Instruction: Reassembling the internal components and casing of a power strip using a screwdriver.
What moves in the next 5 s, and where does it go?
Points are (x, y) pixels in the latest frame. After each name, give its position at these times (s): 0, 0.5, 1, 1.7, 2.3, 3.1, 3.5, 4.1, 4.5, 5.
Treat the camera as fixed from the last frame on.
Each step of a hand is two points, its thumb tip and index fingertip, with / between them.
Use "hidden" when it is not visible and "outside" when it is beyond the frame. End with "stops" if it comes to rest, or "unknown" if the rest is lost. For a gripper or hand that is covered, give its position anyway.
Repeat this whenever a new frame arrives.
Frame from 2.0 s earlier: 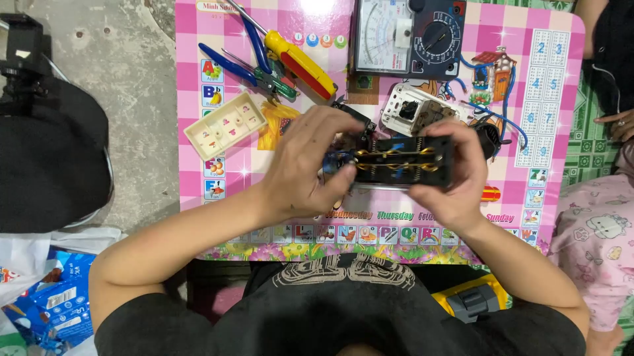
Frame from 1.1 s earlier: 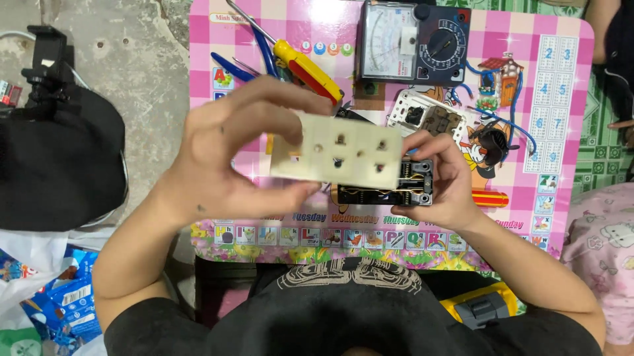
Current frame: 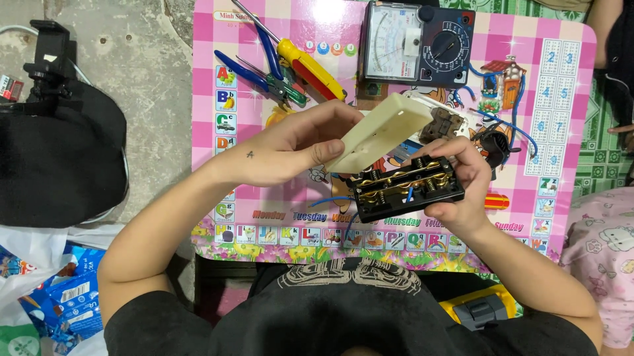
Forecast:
cream power strip cover: (380, 133) (345, 134) (387, 159) (393, 179) (398, 181) (400, 192) (399, 191) (396, 188) (392, 181) (388, 156)
black power strip base with blue wires: (407, 188) (412, 181) (403, 185) (408, 151) (402, 151) (408, 160) (408, 159) (407, 156) (404, 149) (392, 129)
left hand: (341, 147)/(372, 132) (354, 154)/(369, 115) (356, 199)/(384, 128) (367, 200)/(382, 153) (371, 207)/(376, 166) (354, 225)/(375, 177) (357, 224)/(375, 174) (358, 188)/(374, 172) (367, 204)/(373, 166) (364, 184)/(372, 141)
right hand: (430, 210)/(432, 157) (442, 197)/(431, 149) (421, 195)/(436, 141) (407, 199)/(428, 150) (419, 182)/(433, 152) (417, 194)/(437, 157) (417, 196)/(438, 156) (415, 194)/(436, 152) (408, 185)/(428, 143) (399, 172)/(416, 122)

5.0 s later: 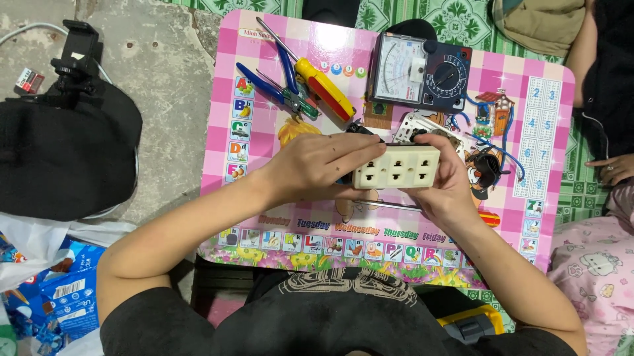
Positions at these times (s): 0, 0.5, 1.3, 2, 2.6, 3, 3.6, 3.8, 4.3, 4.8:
cream power strip cover: (396, 167) (397, 169) (396, 166) (391, 180) (395, 183) (412, 175) (426, 185) (416, 183) (415, 173) (395, 190)
black power strip base with blue wires: (398, 144) (402, 146) (401, 144) (394, 165) (398, 170) (411, 156) (415, 170) (401, 165) (411, 148) (399, 169)
left hand: (373, 192)/(384, 152) (373, 188)/(385, 153) (368, 183)/(381, 146) (373, 186)/(379, 156) (376, 193)/(384, 162) (365, 180)/(376, 156) (372, 192)/(385, 183) (371, 213)/(379, 185) (367, 207)/(362, 188) (374, 187)/(389, 173)
right hand: (401, 186)/(418, 141) (405, 186)/(425, 141) (411, 184)/(424, 147) (394, 198)/(406, 157) (399, 197)/(410, 161) (434, 176)/(426, 142) (458, 178)/(439, 149) (445, 186)/(431, 155) (440, 182)/(438, 150) (408, 192)/(392, 163)

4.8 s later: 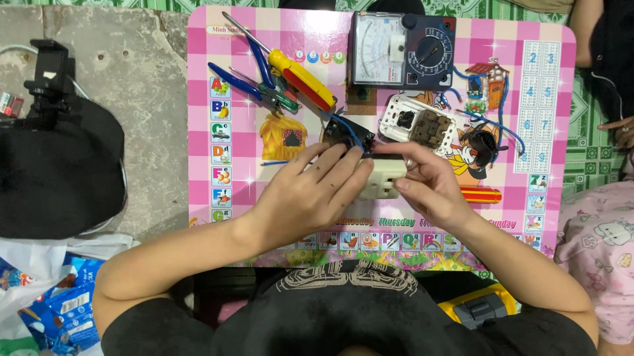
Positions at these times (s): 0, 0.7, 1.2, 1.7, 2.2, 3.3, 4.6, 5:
cream power strip cover: (378, 179) (264, 148) (329, 191) (351, 179) stops
black power strip base with blue wires: (381, 157) (296, 134) (338, 181) (355, 201) hidden hidden hidden hidden
red and yellow screwdriver with slim handle: (468, 194) (464, 196) (471, 193) (472, 200) (473, 199) (425, 180) stops
small black switch block: (349, 133) (349, 133) (339, 139) (328, 132) stops
left hand: (353, 180)/(368, 162) (291, 176)/(230, 98) (303, 214)/(316, 178) (335, 201)/(344, 165) (337, 202)/(345, 165) (339, 203)/(344, 158) (331, 198)/(343, 162) (335, 202)/(346, 159)
right hand: (394, 180)/(377, 150) (366, 186)/(375, 184) (375, 164)/(381, 164) (384, 168)/(383, 158) (386, 165)/(384, 157) (469, 198)/(476, 213) (461, 128)/(465, 130) (459, 135)/(465, 136)

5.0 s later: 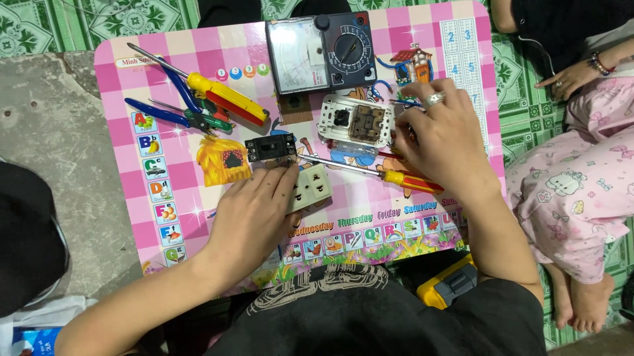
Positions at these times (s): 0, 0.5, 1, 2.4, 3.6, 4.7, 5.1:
cream power strip cover: (302, 189) (305, 188) (305, 188) (295, 190) hidden (323, 192) (315, 216)
black power strip base with blue wires: hidden hidden hidden hidden (311, 213) (317, 221) (320, 229)
red and yellow screwdriver with slim handle: (378, 174) (378, 174) (378, 174) (338, 167) (345, 162) stops
left hand: (294, 215)/(295, 171) (294, 212)/(296, 170) (296, 211)/(297, 170) (305, 194)/(310, 196) (305, 180)/(330, 186) (319, 200)/(330, 202) (335, 229)/(329, 197)
right hand: (400, 126)/(406, 126) (404, 148)/(407, 145) (398, 151)/(404, 149) (351, 167)/(358, 172) (356, 167)/(358, 165) stops

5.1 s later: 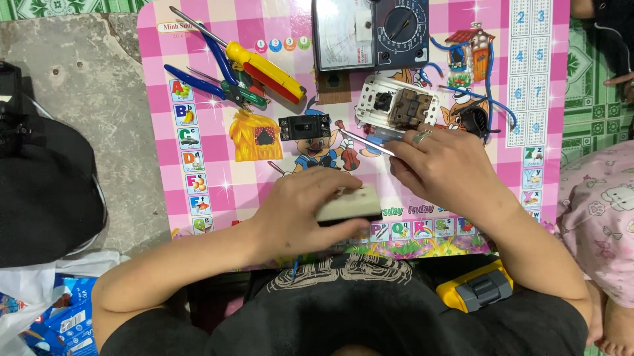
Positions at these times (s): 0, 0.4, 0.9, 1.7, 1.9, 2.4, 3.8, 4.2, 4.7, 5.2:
cream power strip cover: (345, 205) (353, 194) (352, 189) (338, 153) (341, 169) (347, 212) (340, 169) (329, 173) (340, 182) (347, 186)
black power strip base with blue wires: (349, 220) (351, 196) (355, 165) (349, 169) (354, 174) (345, 185) (323, 143) (359, 141) (369, 162) (379, 184)
red and yellow screwdriver with slim handle: (381, 149) (382, 149) (383, 149) (362, 140) (362, 140) (410, 162) (397, 157) (395, 157) (474, 189) (474, 189)
left hand: (365, 222)/(362, 186) (364, 208)/(369, 181) (356, 202)/(366, 191) (357, 188)/(375, 190) (348, 175)/(356, 152) (356, 217)/(357, 168) (319, 164)/(345, 138) (316, 150)/(349, 135) (353, 206)/(360, 154) (358, 213)/(352, 158)
right hand: (394, 155)/(397, 154) (397, 155)/(398, 154) (386, 170)/(383, 148) (380, 179)/(374, 181) (376, 180)/(371, 182) (410, 169)/(424, 145) (401, 140)/(397, 146) (400, 141)/(396, 147) (369, 198)/(368, 138) (365, 199)/(366, 156)

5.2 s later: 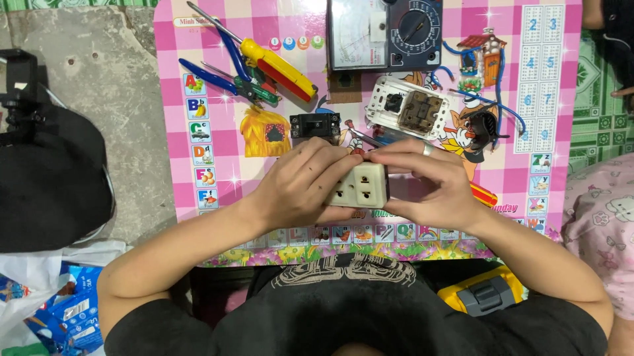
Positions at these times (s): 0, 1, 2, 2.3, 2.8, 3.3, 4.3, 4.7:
cream power strip cover: (355, 186) (342, 168) (363, 180) (376, 169) (369, 156) (369, 157) (359, 161) (361, 179)
black power strip base with blue wires: (386, 185) (380, 162) (377, 152) (377, 140) (367, 130) (366, 131) (318, 167) hidden
left hand: (364, 213)/(361, 158) (354, 194)/(345, 135) (364, 211)/(363, 156) (361, 205)/(336, 145) (345, 177)/(335, 140) (340, 180)/(331, 145) (344, 182)/(334, 140) (352, 199)/(348, 157)
right hand: (372, 200)/(374, 157) (380, 187)/(383, 137) (380, 188)/(387, 150) (407, 182)/(420, 136) (404, 178)/(418, 118) (401, 167)/(413, 119) (372, 182)/(382, 130) (369, 192)/(365, 156)

